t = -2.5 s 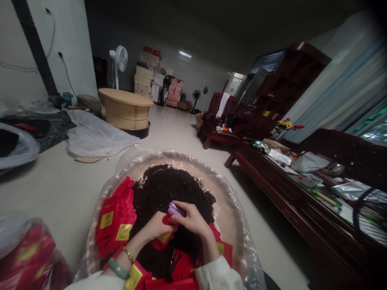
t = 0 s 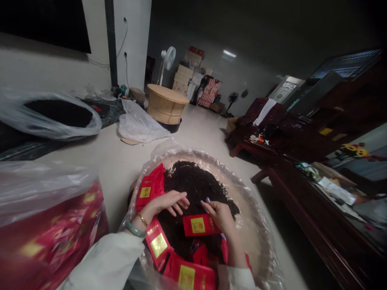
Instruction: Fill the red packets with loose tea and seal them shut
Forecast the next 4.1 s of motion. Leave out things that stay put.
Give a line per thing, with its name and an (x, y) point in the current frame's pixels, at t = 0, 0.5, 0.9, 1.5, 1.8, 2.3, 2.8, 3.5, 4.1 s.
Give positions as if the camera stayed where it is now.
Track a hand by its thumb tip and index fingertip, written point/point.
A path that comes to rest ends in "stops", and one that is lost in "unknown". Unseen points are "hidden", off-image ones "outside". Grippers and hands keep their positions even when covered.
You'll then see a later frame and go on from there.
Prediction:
purple handheld heat sealer: (209, 203) (214, 215) (225, 220) stops
red tea packet with gold label: (158, 244) (158, 244) (163, 231) (167, 217) (177, 208) (195, 201) (199, 195) (197, 199) (183, 212)
left hand: (188, 193)/(188, 206) (154, 225)/(160, 220) (168, 207)/(170, 201) (175, 194)/(177, 188) (172, 191)/(173, 185) (187, 196)/(185, 189) (188, 191)/(186, 188) (192, 194)/(189, 187) (193, 202)/(194, 194)
right hand: (202, 202)/(211, 217) (215, 220)/(227, 235) (227, 238)/(231, 244) (173, 221)/(178, 220) (183, 215)/(188, 206) (209, 198)/(205, 197) (219, 196)/(211, 194) (211, 199)/(207, 198) (197, 203)/(196, 196)

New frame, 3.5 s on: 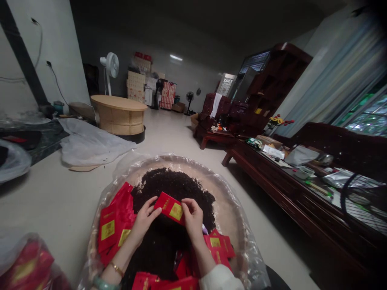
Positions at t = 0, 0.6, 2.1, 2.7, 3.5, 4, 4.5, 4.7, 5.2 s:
red tea packet with gold label: (171, 209) (159, 229) (155, 256) (164, 222) (161, 229) (160, 222) (152, 215) (152, 215) (157, 221)
left hand: (161, 207)/(159, 199) (166, 215)/(166, 205) (162, 212)/(165, 220) (170, 227)/(169, 208) (163, 211)/(171, 218) (162, 208)/(166, 208) (151, 203)/(157, 204) (151, 204)/(156, 206) (160, 210)/(164, 213)
right hand: (182, 204)/(179, 204) (169, 214)/(167, 207) (162, 221)/(171, 232) (176, 204)/(177, 214) (167, 206)/(176, 220) (172, 199)/(165, 201) (155, 238)/(153, 212) (158, 253)/(153, 224) (179, 210)/(176, 206)

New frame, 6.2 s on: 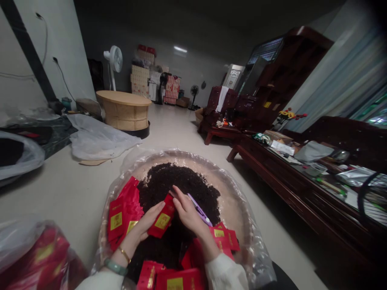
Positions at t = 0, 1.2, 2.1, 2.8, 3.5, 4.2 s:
red tea packet with gold label: (163, 217) (165, 224) (168, 223) (166, 222) (169, 229) (174, 210)
left hand: (167, 203)/(171, 202) (164, 211)/(169, 195) (166, 210)/(166, 210) (158, 206)/(158, 208) (167, 207)/(166, 204) (165, 205)/(169, 203)
right hand: (173, 199)/(171, 186) (178, 206)/(174, 204) (176, 198)/(174, 190) (163, 214)/(159, 203) (171, 202)/(171, 206) unknown

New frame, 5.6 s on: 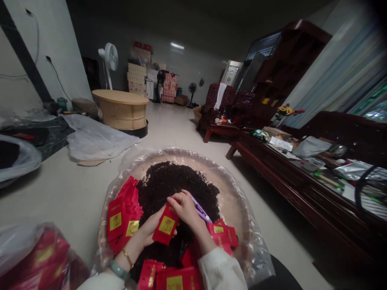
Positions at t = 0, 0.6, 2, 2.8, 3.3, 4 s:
red tea packet with gold label: (166, 223) (167, 219) (165, 218) stops
left hand: (168, 203)/(177, 215) (168, 203)/(173, 209) (165, 202)/(171, 208) (164, 201)/(171, 205) stops
right hand: (167, 197)/(170, 207) (181, 188)/(171, 201) (172, 190)/(173, 188) (164, 187)/(162, 191) (174, 239)/(166, 219) (164, 192)/(161, 197)

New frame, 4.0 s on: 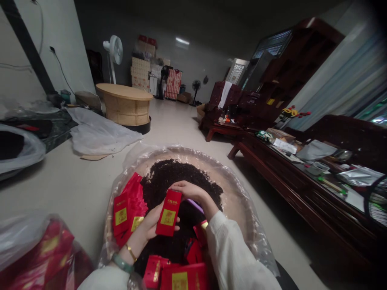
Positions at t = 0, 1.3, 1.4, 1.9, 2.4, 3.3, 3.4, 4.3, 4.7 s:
right hand: (170, 189)/(167, 194) (179, 229)/(174, 223) (184, 221)/(178, 219) (176, 188)/(172, 187) (176, 190)/(169, 190) (184, 196)/(181, 199) (175, 197)/(177, 202) (177, 195)/(175, 189) (174, 199)/(175, 203)

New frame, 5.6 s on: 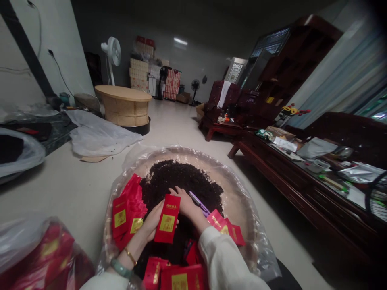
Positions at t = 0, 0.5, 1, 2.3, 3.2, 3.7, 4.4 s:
purple handheld heat sealer: (200, 204) (200, 204) hidden hidden (192, 198) (181, 196) (175, 200)
red tea packet with gold label: (167, 219) (169, 218) (169, 218) (169, 218) (168, 220) (169, 222) (170, 229)
left hand: (169, 199)/(172, 195) (169, 199)/(172, 194) (168, 199)/(174, 198) (177, 214)/(177, 210) (177, 214)/(176, 211) (178, 216)/(177, 212) (176, 207)/(181, 216)
right hand: (172, 200)/(169, 191) (178, 192)/(176, 188) (170, 196)/(167, 194) (184, 193)/(182, 196) (186, 198)/(184, 191) (180, 197)/(176, 194) (170, 201)/(170, 207)

